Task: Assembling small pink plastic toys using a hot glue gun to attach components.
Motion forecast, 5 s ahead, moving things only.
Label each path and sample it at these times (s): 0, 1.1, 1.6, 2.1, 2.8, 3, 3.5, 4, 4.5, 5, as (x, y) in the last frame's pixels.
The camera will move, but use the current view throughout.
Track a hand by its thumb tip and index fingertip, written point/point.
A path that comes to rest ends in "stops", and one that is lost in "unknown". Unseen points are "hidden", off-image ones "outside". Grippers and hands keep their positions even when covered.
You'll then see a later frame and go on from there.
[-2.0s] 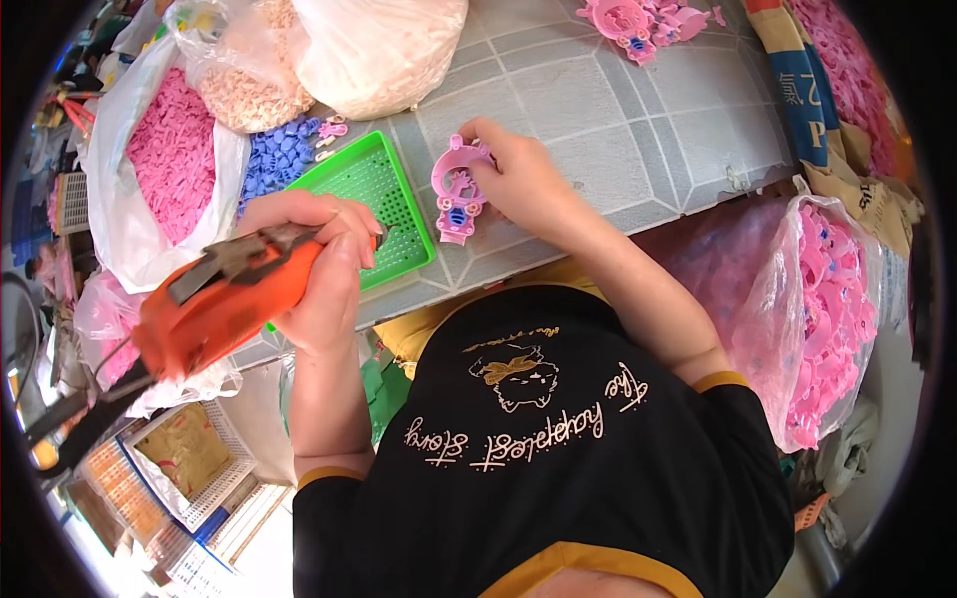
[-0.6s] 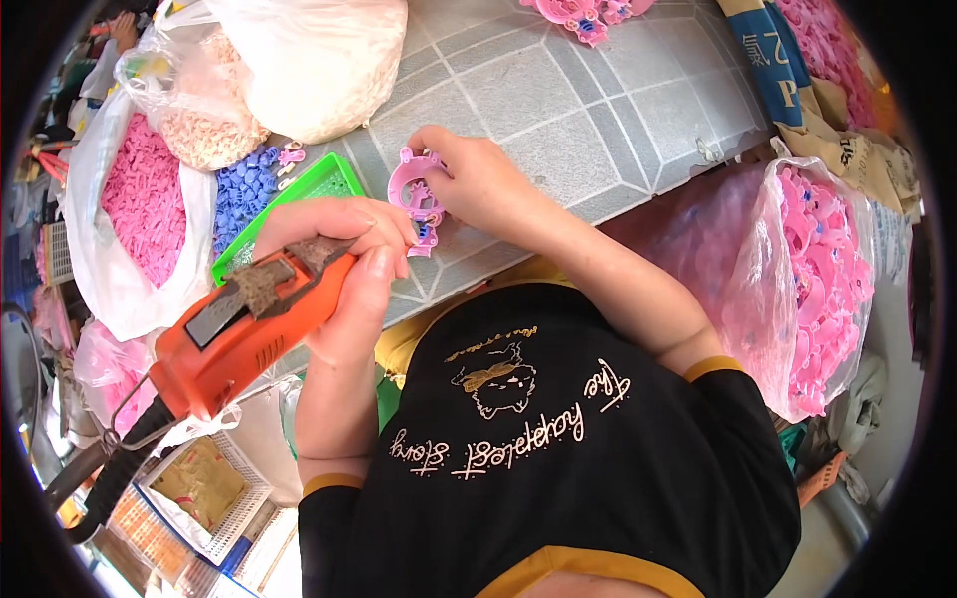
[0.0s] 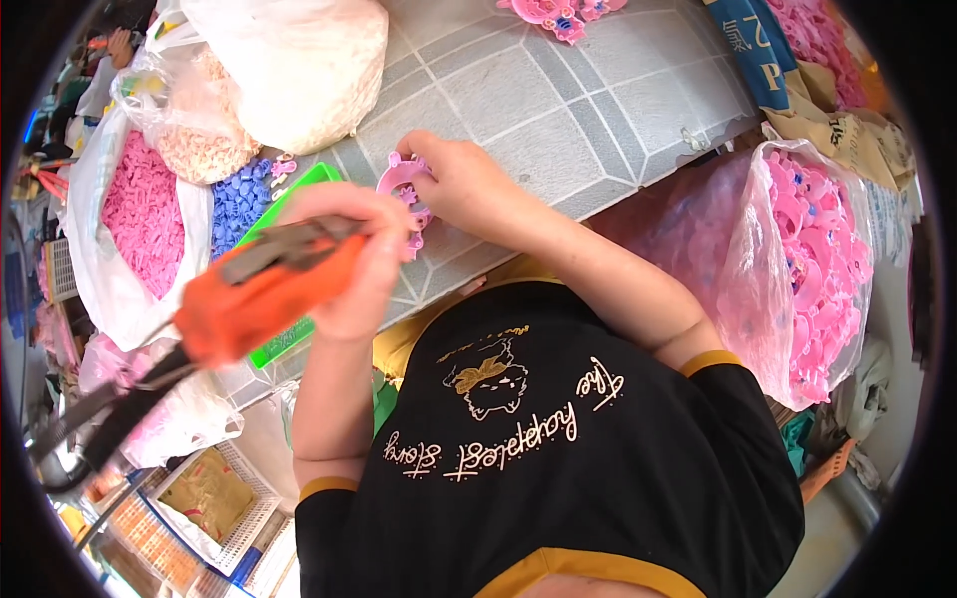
orange electric screwdriver: (272, 287) (212, 312) (200, 382) (219, 360) (200, 404) (215, 343) (245, 278) (201, 341) (230, 333) (205, 378)
pink plastic toy with blue insert: hidden hidden hidden (529, 72) (414, 196) stops
left hand: (388, 234)/(364, 202) (271, 261)/(255, 239) (267, 318)/(232, 283) (275, 305)/(245, 295) (263, 320)/(231, 309) (306, 275)/(274, 234) (344, 222)/(316, 198) (284, 265)/(251, 242) (300, 273)/(267, 257) (284, 295)/(250, 275)
right hand: (414, 174)/(405, 153) (828, 209)/(856, 193) outside (543, 62)/(542, 33) (410, 167)/(411, 151) stops

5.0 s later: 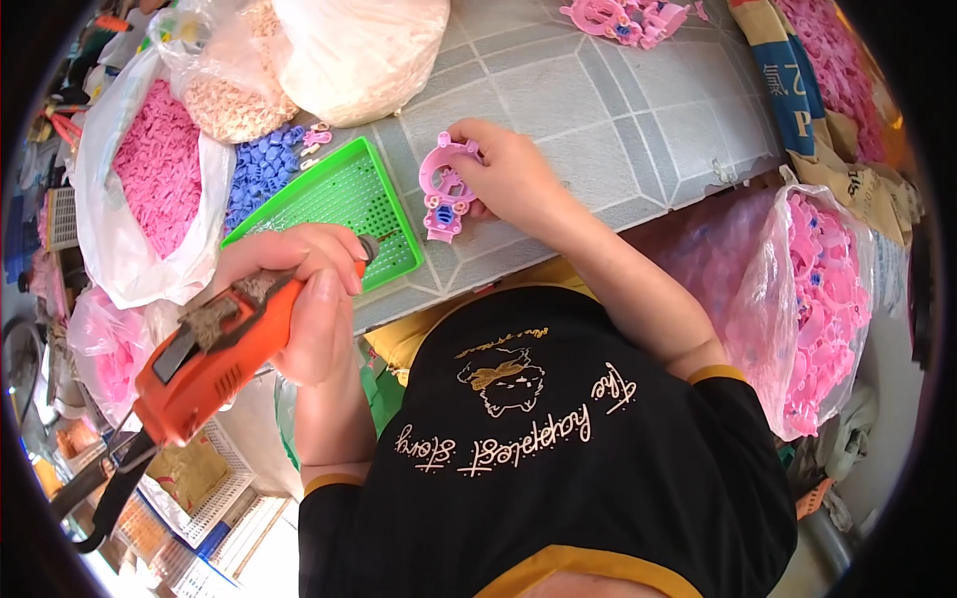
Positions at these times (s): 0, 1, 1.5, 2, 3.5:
orange electric screwdriver: (221, 351) (253, 280) (334, 246) (278, 253) (215, 284)
pink plastic toy with blue insert: (446, 187) (445, 184) (813, 243) hidden hidden
left hand: (322, 269)/(287, 242) (395, 225)/(366, 162) (298, 236)/(318, 240) (324, 224)/(301, 183) (284, 229)/(258, 208)
right hand: (454, 157)/(447, 145) (456, 154)/(447, 141) (833, 259)/(842, 234) (885, 342)/(902, 366) (544, 105)/(541, 85)

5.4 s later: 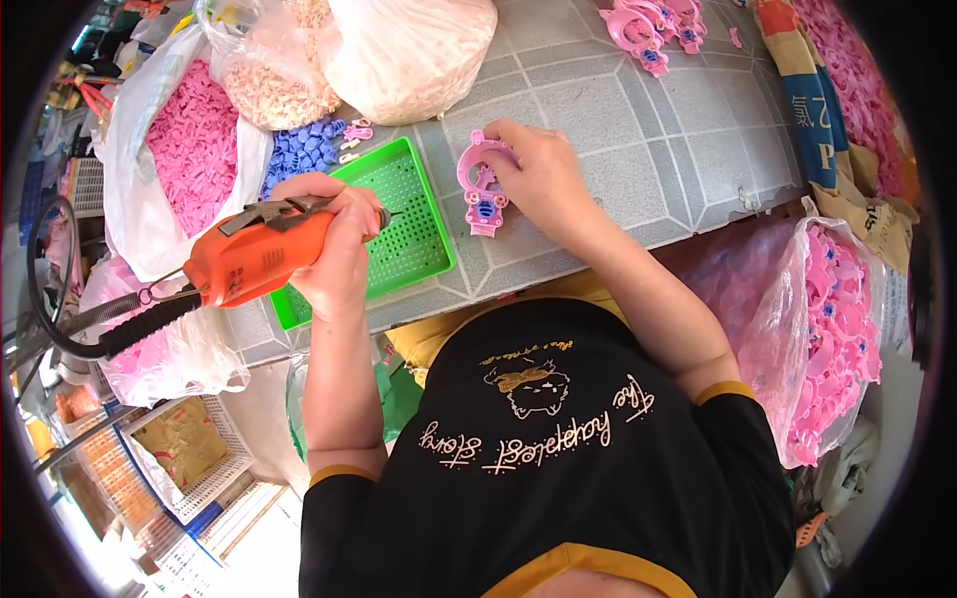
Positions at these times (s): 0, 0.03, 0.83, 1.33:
orange electric screwdriver: (266, 253) (266, 254) (315, 261) (408, 194)
pink plastic toy with blue insert: (483, 184) (483, 184) (482, 184) (493, 149)
left hand: (353, 205)/(323, 182) (354, 205)/(324, 182) (457, 214)/(432, 166) (518, 198)/(509, 168)

